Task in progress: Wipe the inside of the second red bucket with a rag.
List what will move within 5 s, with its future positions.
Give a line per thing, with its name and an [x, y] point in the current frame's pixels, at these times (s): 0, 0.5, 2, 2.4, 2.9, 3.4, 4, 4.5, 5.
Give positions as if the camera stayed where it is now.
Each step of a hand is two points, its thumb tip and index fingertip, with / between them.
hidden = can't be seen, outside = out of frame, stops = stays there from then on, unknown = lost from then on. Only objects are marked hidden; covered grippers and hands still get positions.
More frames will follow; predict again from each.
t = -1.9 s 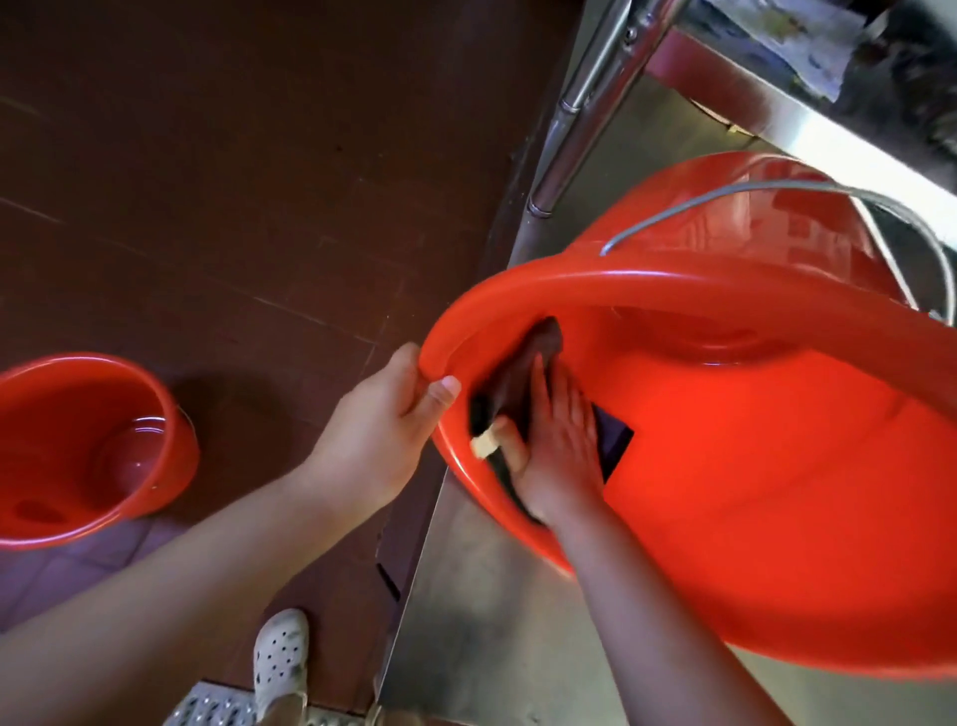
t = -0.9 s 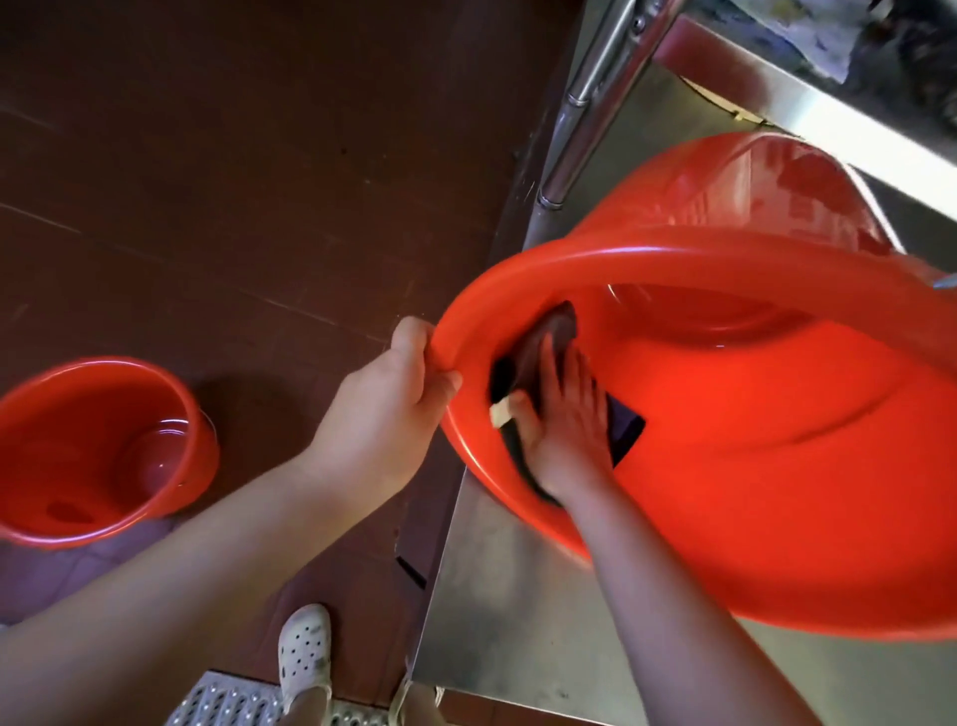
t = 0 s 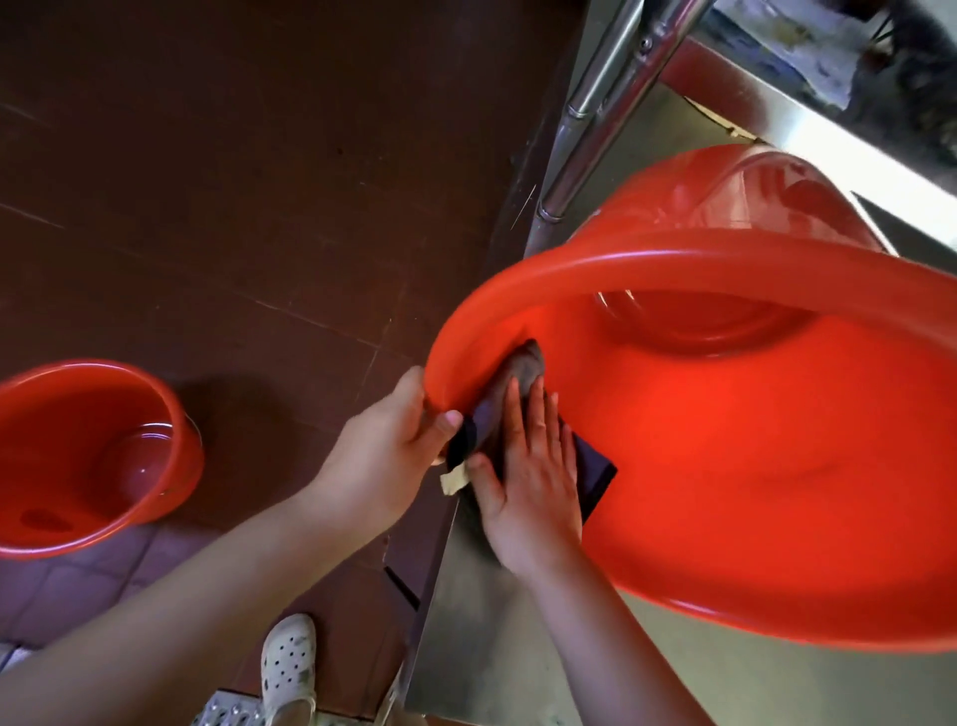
red plastic bucket with wire handle: [725, 404] [714, 385] [776, 479] [779, 471] [780, 496] outside [866, 552] outside outside
dark gray rag: [523, 442] [613, 369] [547, 477] [654, 409] [552, 480] [674, 458] [734, 424] [641, 363] [711, 384]
left hand: [455, 408]/[447, 392] [478, 387]/[463, 369] [499, 418]/[488, 415] [531, 378]/[512, 348] [483, 421]/[476, 419] [569, 387]/[529, 388] [526, 229]/[448, 178] [632, 333]/[757, 59] [603, 333]/[717, 133]
right hand: [474, 452]/[517, 379] [571, 340]/[596, 305] [499, 490]/[545, 417] [613, 389]/[641, 352] [487, 491]/[548, 416] [618, 433]/[637, 406] [714, 370]/[723, 364] [622, 354]/[629, 299] [697, 348]/[662, 316]

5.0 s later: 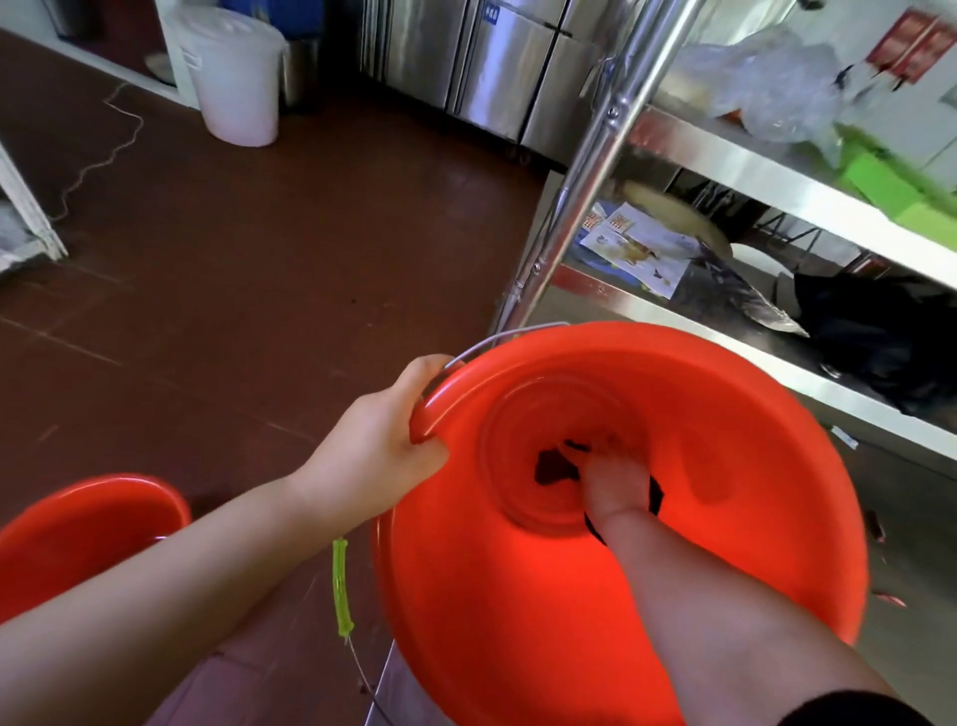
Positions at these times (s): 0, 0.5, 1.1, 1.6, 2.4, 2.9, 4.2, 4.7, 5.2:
red plastic bucket with wire handle: [621, 516] [633, 498] [628, 470] [637, 467] [605, 480] [624, 451] [654, 461] [638, 466] [654, 505]
dark gray rag: [595, 482] [548, 510] [550, 437] [548, 417] [588, 472] [550, 398] [588, 520] [540, 458] [591, 495]
left hand: [442, 442]/[470, 365] [452, 423]/[477, 351] [452, 409]/[482, 346] [461, 406]/[488, 349] [439, 409]/[463, 355] [475, 370]/[509, 309] [522, 343]/[525, 317] [496, 366]/[503, 334] [480, 395]/[480, 356]
right hand: [581, 455]/[559, 433] [517, 505]/[510, 473] [530, 443]/[524, 420] [516, 435]/[512, 387] [563, 468]/[612, 441] [525, 411]/[515, 364] [578, 558]/[533, 546] [505, 481]/[490, 438] [575, 498]/[610, 459]

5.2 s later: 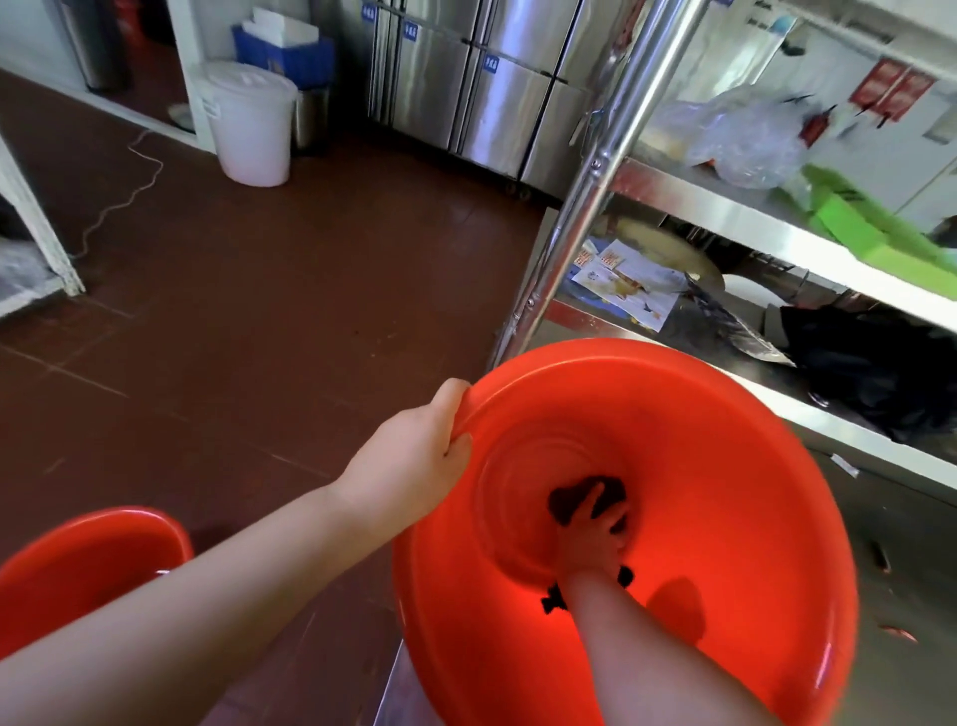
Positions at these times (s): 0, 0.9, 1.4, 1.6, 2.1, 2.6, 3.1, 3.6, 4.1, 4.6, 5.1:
red plastic bucket with wire handle: [636, 531] [620, 558] [606, 536] [608, 533] [605, 549] [624, 582] [580, 555] [575, 560] [560, 529] [601, 555] [577, 569]
dark gray rag: [586, 524] [706, 364] [655, 372] [634, 373] [748, 438] [674, 407] [749, 439] [692, 412] [720, 397] [706, 395] [668, 393]
left hand: [470, 427]/[471, 390] [498, 434]/[505, 390] [497, 421]/[499, 393] [490, 421]/[491, 392] [478, 430]/[482, 391] [503, 451]/[502, 428] [432, 461]/[423, 444] [519, 392]/[523, 353] [463, 367]/[445, 372] [545, 412]/[542, 322] [538, 390]/[526, 389]
right hand: [570, 527]/[604, 488] [712, 399]/[637, 328] [551, 400]/[541, 335] [535, 395]/[542, 337] [656, 415]/[697, 354] [567, 415]/[584, 348] [678, 403]/[721, 354] [584, 396]/[591, 333] [674, 395]/[712, 344] [668, 405]/[674, 335] [587, 385]/[596, 314]

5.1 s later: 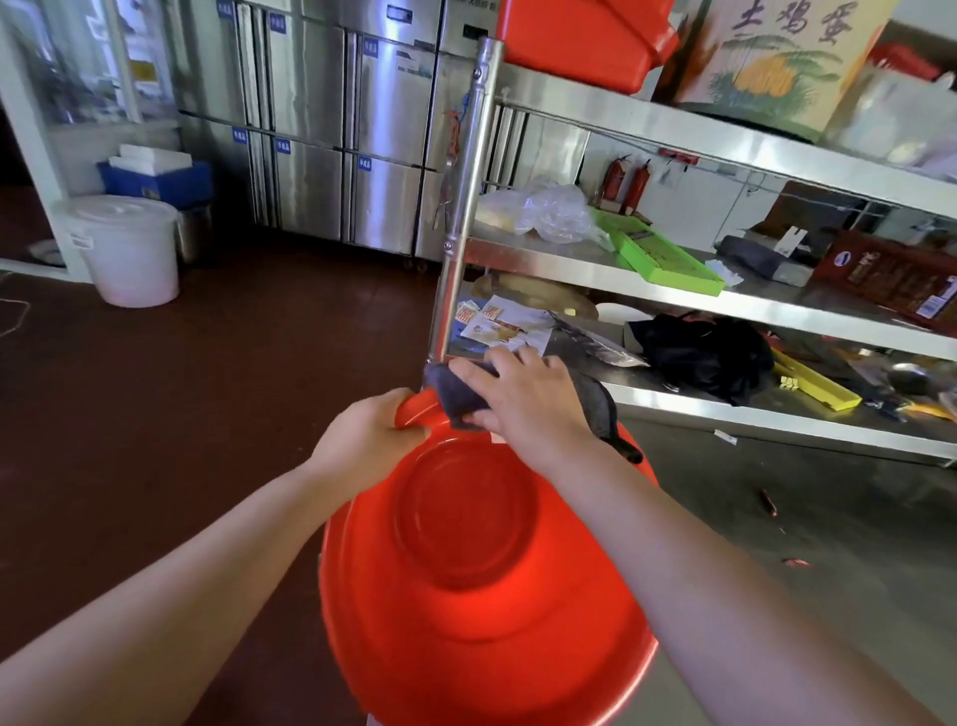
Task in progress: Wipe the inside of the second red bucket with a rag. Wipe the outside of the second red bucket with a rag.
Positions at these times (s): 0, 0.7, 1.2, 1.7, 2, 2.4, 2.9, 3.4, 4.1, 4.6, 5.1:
red plastic bucket with wire handle: [486, 561] [498, 560] [462, 531] [523, 570] [518, 577] [503, 551] [503, 562] [517, 588] [560, 542] [696, 583] [696, 583]
dark gray rag: [523, 404] [557, 408] [587, 443] [581, 409] [556, 414] [594, 415] [637, 491] [722, 587] [740, 636] [705, 631] [659, 593]
left hand: [426, 427]/[416, 428] [445, 429]/[436, 385] [385, 412]/[381, 410] [453, 434]/[442, 396] [461, 428]/[454, 427] [430, 412]/[426, 414] [420, 423]/[416, 422] [429, 454]/[423, 456] [483, 483]/[425, 462] [670, 566]/[684, 554] [621, 501]/[626, 499]
right hand: [465, 413]/[457, 358] [545, 423]/[535, 365] [575, 440]/[597, 401] [569, 422]/[563, 366] [518, 419]/[509, 361] [585, 419]/[598, 378] [631, 494]/[663, 453] [731, 570]/[748, 517] [748, 591]/[750, 572] [698, 571]/[709, 543] [696, 578]/[685, 534]

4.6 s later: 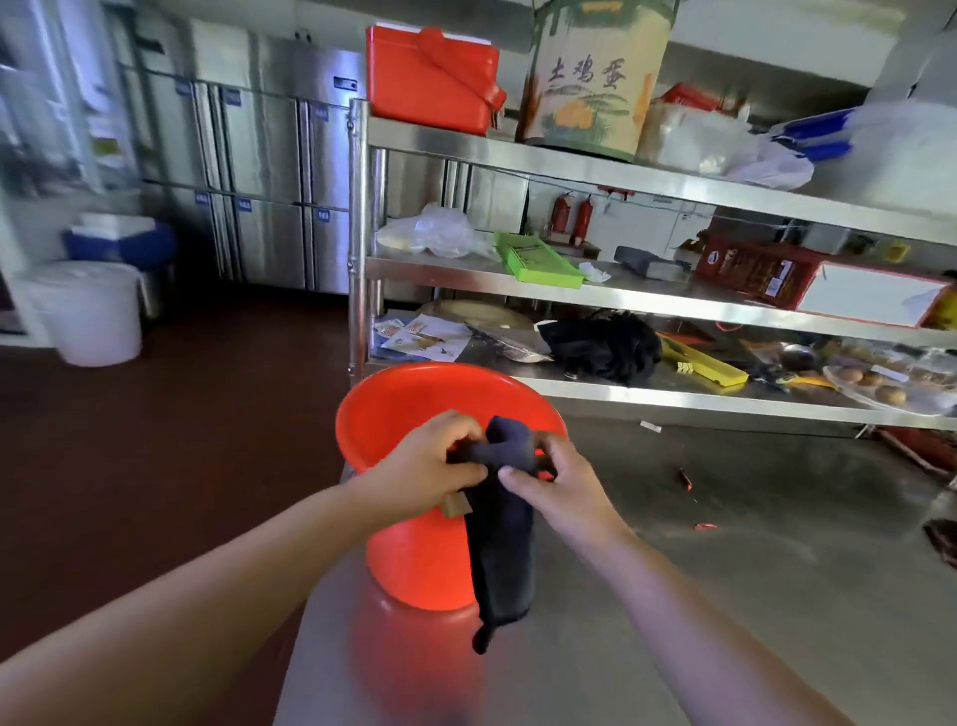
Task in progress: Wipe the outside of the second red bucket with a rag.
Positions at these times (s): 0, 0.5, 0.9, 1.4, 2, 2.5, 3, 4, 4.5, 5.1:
red plastic bucket with wire handle: [437, 479] [437, 479] [453, 471] [383, 532] [371, 540] [366, 542] [377, 538] [383, 535] [381, 523] [387, 532]
dark gray rag: [501, 516] [474, 497] [550, 533] [563, 467] [432, 480] [414, 498] [415, 505] [424, 515] [414, 588] [426, 515]
left hand: [476, 472]/[481, 458] [443, 430]/[443, 426] [375, 490]/[386, 446] [389, 403]/[383, 402] [377, 403]/[383, 416] [370, 401]/[387, 412] [393, 410]/[396, 416] [388, 403]/[393, 414] [379, 399]/[381, 413] [361, 403]/[370, 407]
right hand: [496, 472]/[507, 452] [500, 482]/[496, 452] [553, 504]/[559, 479] [544, 420]/[562, 411] [392, 507]/[388, 470] [389, 487]/[367, 463] [374, 491]/[363, 462] [384, 503]/[373, 471] [365, 613]/[354, 557] [389, 505]/[382, 465]

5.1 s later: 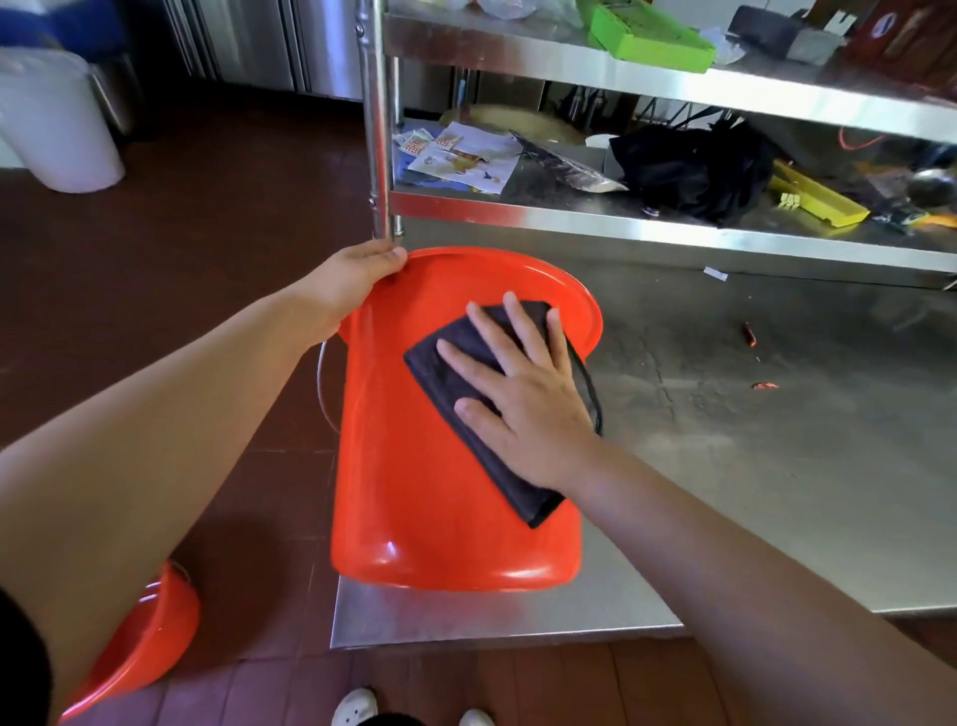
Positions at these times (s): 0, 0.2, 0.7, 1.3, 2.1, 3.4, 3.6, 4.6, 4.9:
red plastic bucket with wire handle: [456, 422] [452, 412] [440, 431] [457, 410] [448, 423] [424, 436] [427, 433] [447, 450] [448, 448]
dark gray rag: [504, 404] [500, 504] [492, 381] [507, 478] [490, 352] [490, 472] [486, 480] [516, 505] [481, 384]
left hand: [404, 252]/[417, 257] [383, 260]/[409, 258] [451, 233]/[451, 256] [402, 251]/[414, 264] [410, 251]/[424, 259] [394, 255]/[406, 263] [440, 236]/[422, 255] [430, 257]/[431, 284] [426, 248]/[420, 284]
right hand: [458, 392]/[443, 339] [459, 517]/[434, 455] [451, 374]/[431, 320] [467, 485]/[445, 427] [449, 330]/[438, 282] [452, 469]/[440, 403] [437, 491]/[427, 412] [455, 527]/[443, 452] [419, 382]/[411, 317]

